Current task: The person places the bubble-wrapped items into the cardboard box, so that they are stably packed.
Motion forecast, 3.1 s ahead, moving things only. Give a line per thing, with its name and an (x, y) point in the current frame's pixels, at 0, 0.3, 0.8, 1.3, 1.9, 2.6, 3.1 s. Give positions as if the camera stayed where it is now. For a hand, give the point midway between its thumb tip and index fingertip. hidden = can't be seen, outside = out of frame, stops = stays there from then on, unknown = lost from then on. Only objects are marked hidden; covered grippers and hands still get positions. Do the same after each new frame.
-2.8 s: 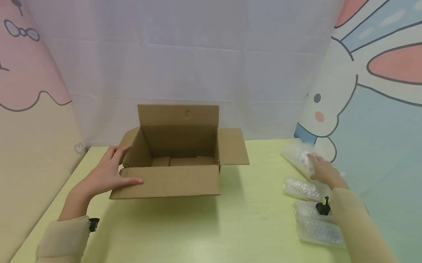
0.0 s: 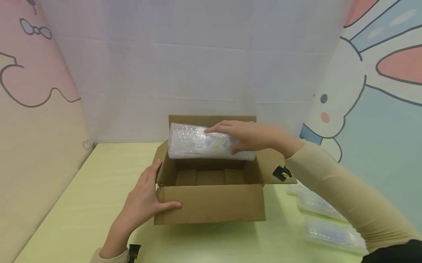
wide bubble-wrapped item with blue and yellow spots: (211, 144) (208, 157) (213, 169) (208, 172) stops
right hand: (217, 144) (210, 155) (212, 168) (206, 173) (207, 177) (206, 169) (235, 134)

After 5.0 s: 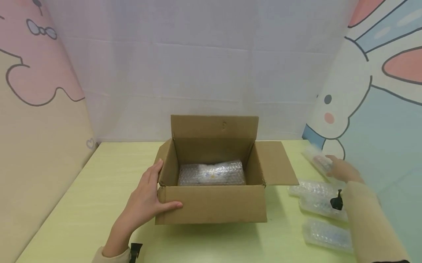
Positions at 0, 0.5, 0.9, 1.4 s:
bubble-wrapped pink and dark item: (322, 162) (317, 164) (314, 144) (297, 115)
right hand: (326, 166) (320, 167) (318, 150) (306, 122)

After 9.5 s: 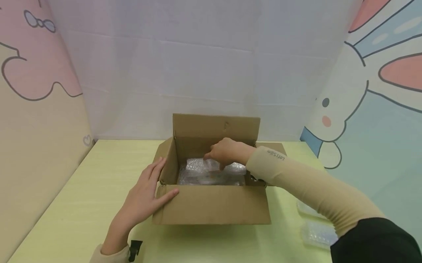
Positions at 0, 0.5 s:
right hand: (211, 166) (224, 147)

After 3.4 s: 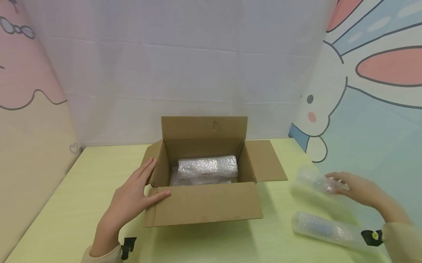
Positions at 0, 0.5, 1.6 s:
bubble-wrapped item with pink patch: (325, 185) (315, 146) (229, 146)
right hand: (326, 185) (320, 149) (236, 146)

